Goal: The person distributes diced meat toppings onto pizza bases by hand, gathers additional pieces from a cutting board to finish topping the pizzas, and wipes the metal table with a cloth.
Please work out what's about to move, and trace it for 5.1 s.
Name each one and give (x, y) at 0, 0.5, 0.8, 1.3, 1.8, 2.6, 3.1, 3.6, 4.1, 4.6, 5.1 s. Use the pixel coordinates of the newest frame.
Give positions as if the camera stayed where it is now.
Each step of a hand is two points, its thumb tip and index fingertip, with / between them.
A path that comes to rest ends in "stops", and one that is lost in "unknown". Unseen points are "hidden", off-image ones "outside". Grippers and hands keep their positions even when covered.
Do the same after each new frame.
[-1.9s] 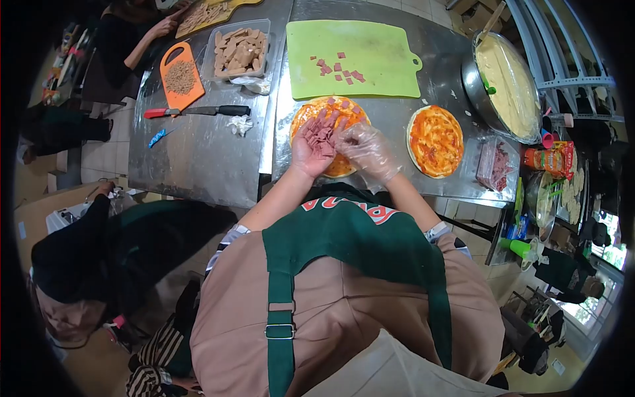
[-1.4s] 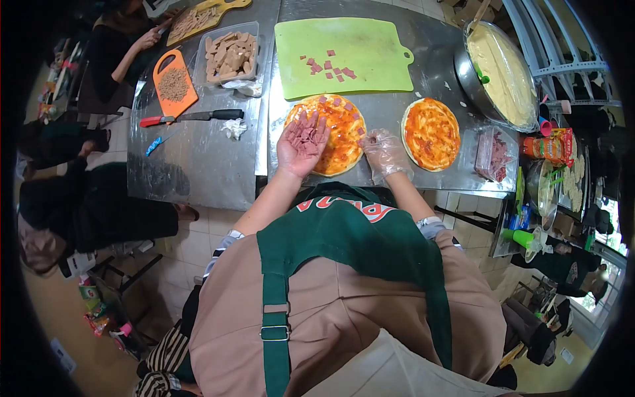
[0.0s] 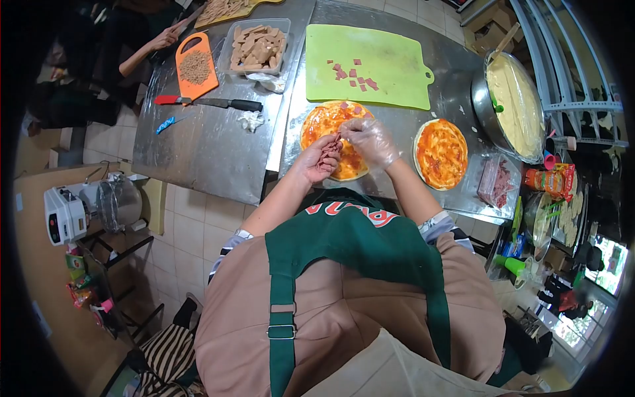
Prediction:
handful of diced pink meat: (330, 152) (308, 150) (305, 148) (299, 149) (298, 152) (300, 150) (289, 148) (308, 150) (317, 157) (296, 172) (298, 168)
left hand: (334, 135)/(338, 145) (308, 132)/(314, 135) (305, 131)/(309, 136) (300, 134)/(303, 141) (297, 132)/(300, 141) (298, 134)/(304, 137) (282, 132)/(293, 127) (306, 129)/(315, 129) (320, 135)/(326, 143) (296, 150)/(302, 156) (300, 146)/(303, 153)
right hand: (344, 132)/(343, 132) (335, 106)/(340, 102) (309, 130)/(309, 125) (327, 115)/(328, 112) (339, 111)/(335, 102) (311, 130)/(314, 130) (311, 119)/(311, 116) (314, 137)/(317, 135) (331, 139)/(331, 136) (315, 138)/(318, 138) (310, 146)/(315, 147)

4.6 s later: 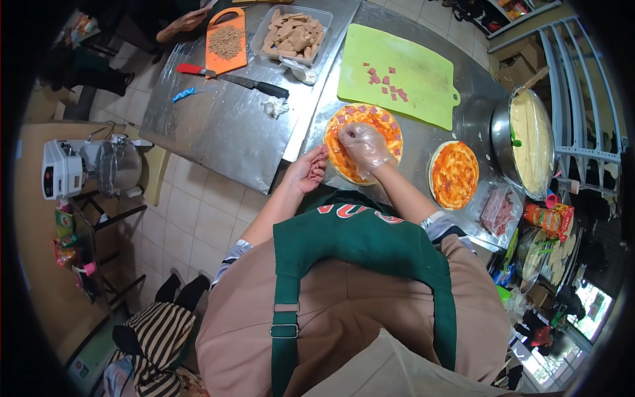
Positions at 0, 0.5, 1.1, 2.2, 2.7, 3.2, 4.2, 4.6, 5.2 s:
handful of diced pink meat: (316, 167) (318, 164) (310, 169) (321, 172) (324, 197) (331, 217) (368, 214) (339, 205) (314, 190)
left hand: (320, 145)/(325, 152) (325, 142)/(327, 150) (314, 147)/(318, 152) (321, 151)/(335, 153) (317, 181)/(329, 177) (319, 201)/(336, 193) (369, 194)/(372, 200) (340, 187)/(345, 187) (320, 171)/(325, 173)
right hand: (343, 137)/(344, 137) (337, 144)/(340, 146) (334, 149)/(334, 146) (335, 164)/(335, 157) (362, 166)/(364, 166) (350, 202)/(346, 195) (387, 205)/(384, 201) (372, 190)/(371, 188) (357, 178)/(351, 171)

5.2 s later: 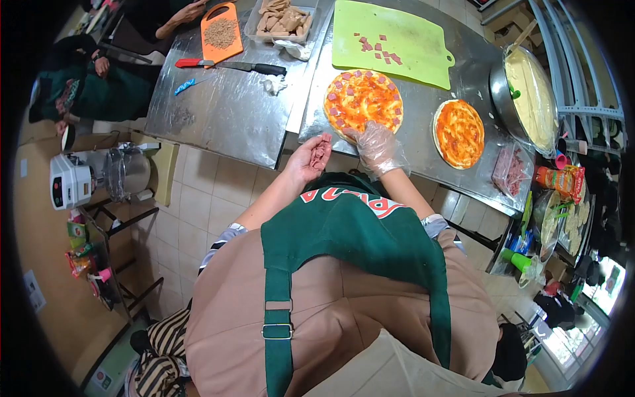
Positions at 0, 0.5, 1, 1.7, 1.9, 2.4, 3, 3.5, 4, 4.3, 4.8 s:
handful of diced pink meat: (319, 154) (335, 149) (343, 139) (350, 144) (355, 148) (346, 139) (362, 149) (348, 148) (316, 140) (321, 134) (317, 127)
left hand: (322, 134)/(328, 136) (342, 131)/(344, 136) (352, 124)/(355, 127) (357, 126)/(360, 130) (361, 130)/(363, 136) (350, 122)/(356, 123) (367, 131)/(370, 136) (355, 130)/(356, 136) (316, 121)/(321, 123) (327, 116)/(330, 121) (315, 108)/(325, 110)
right hand: (360, 138)/(353, 132) (349, 136)/(350, 130) (372, 129)/(372, 126) (370, 131)/(370, 125) (375, 141)/(375, 134) (393, 140)/(394, 140) (388, 143)/(388, 137) (367, 135)/(366, 130) (348, 101)/(352, 104) (333, 114)/(334, 115) (365, 80)/(367, 83)

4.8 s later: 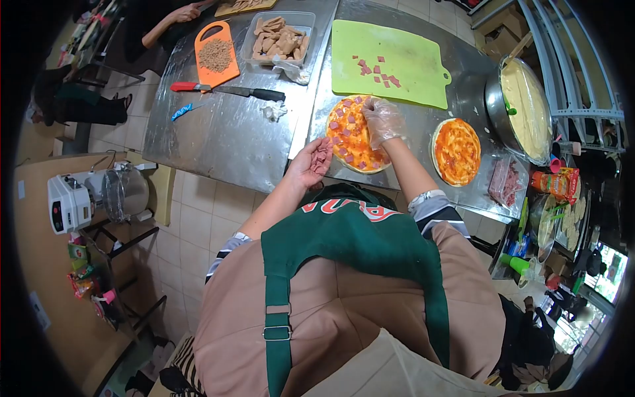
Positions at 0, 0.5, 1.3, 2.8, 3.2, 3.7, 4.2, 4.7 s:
handful of diced pink meat: (320, 158) (323, 151) (350, 157) (332, 166) (317, 169) (331, 166) (334, 171) (333, 172)
left hand: (319, 139)/(328, 140) (316, 130)/(332, 128) (347, 137)/(359, 140) (335, 149)/(340, 150) (320, 148)/(325, 147) (335, 147)/(340, 147) (341, 156)/(344, 159) (336, 151)/(340, 158)
right hand: (367, 108)/(368, 110) (340, 140)/(339, 140) (367, 145)/(368, 142) (369, 122)/(368, 118) (367, 122)/(370, 124) (375, 110)/(378, 110) (353, 149)/(354, 149) (348, 157)/(349, 159)

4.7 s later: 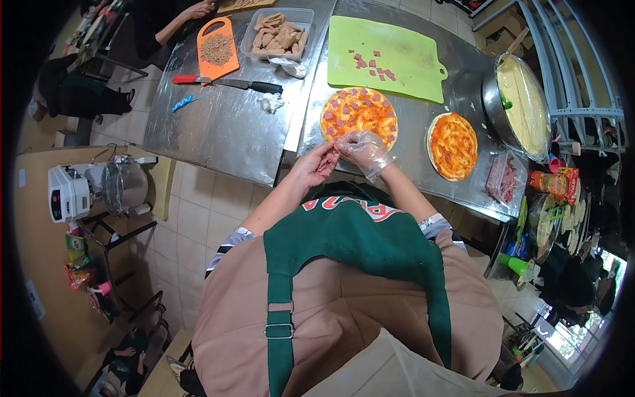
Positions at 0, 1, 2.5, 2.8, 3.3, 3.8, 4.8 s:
handful of diced pink meat: (326, 161) (325, 164) (351, 156) (350, 160) (347, 124) (319, 142) (327, 161)
left hand: (329, 140)/(333, 147) (328, 144)/(331, 148) (349, 138)/(361, 142) (355, 139)/(360, 145) (352, 103)/(354, 110) (319, 122)/(325, 121) (327, 139)/(332, 142)
right hand: (341, 146)/(342, 148) (341, 144)/(344, 140) (366, 140)/(367, 136) (364, 142)/(363, 135) (362, 115)/(360, 111) (398, 140)/(400, 140) (374, 142)/(376, 143)

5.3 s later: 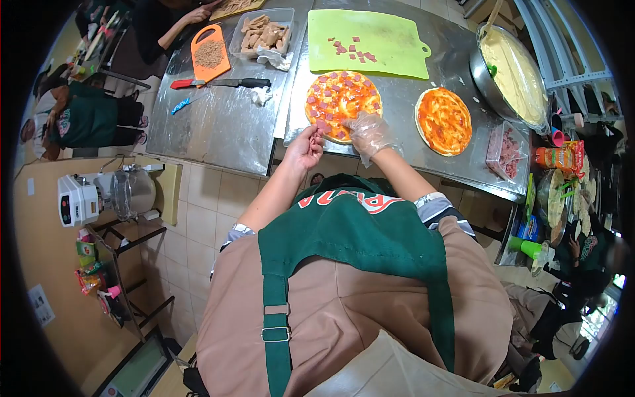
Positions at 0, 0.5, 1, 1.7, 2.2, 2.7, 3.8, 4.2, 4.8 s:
handful of diced pink meat: (316, 143) (332, 143) (332, 149) (333, 132) (338, 129) (340, 130) (330, 132) stops
left hand: (314, 124)/(317, 128) (336, 125)/(337, 130) (339, 131)/(343, 133) (342, 114)/(346, 118) (346, 112)/(349, 117) (350, 113)/(353, 118) (336, 115)/(342, 118) stops
right hand: (352, 129)/(350, 127) (346, 129)/(343, 122) (371, 123)/(370, 120) (352, 118)/(352, 113) (357, 115)/(358, 112) (361, 120)/(361, 114) (370, 107)/(373, 111) (360, 110)/(358, 106) (372, 98)/(372, 96)

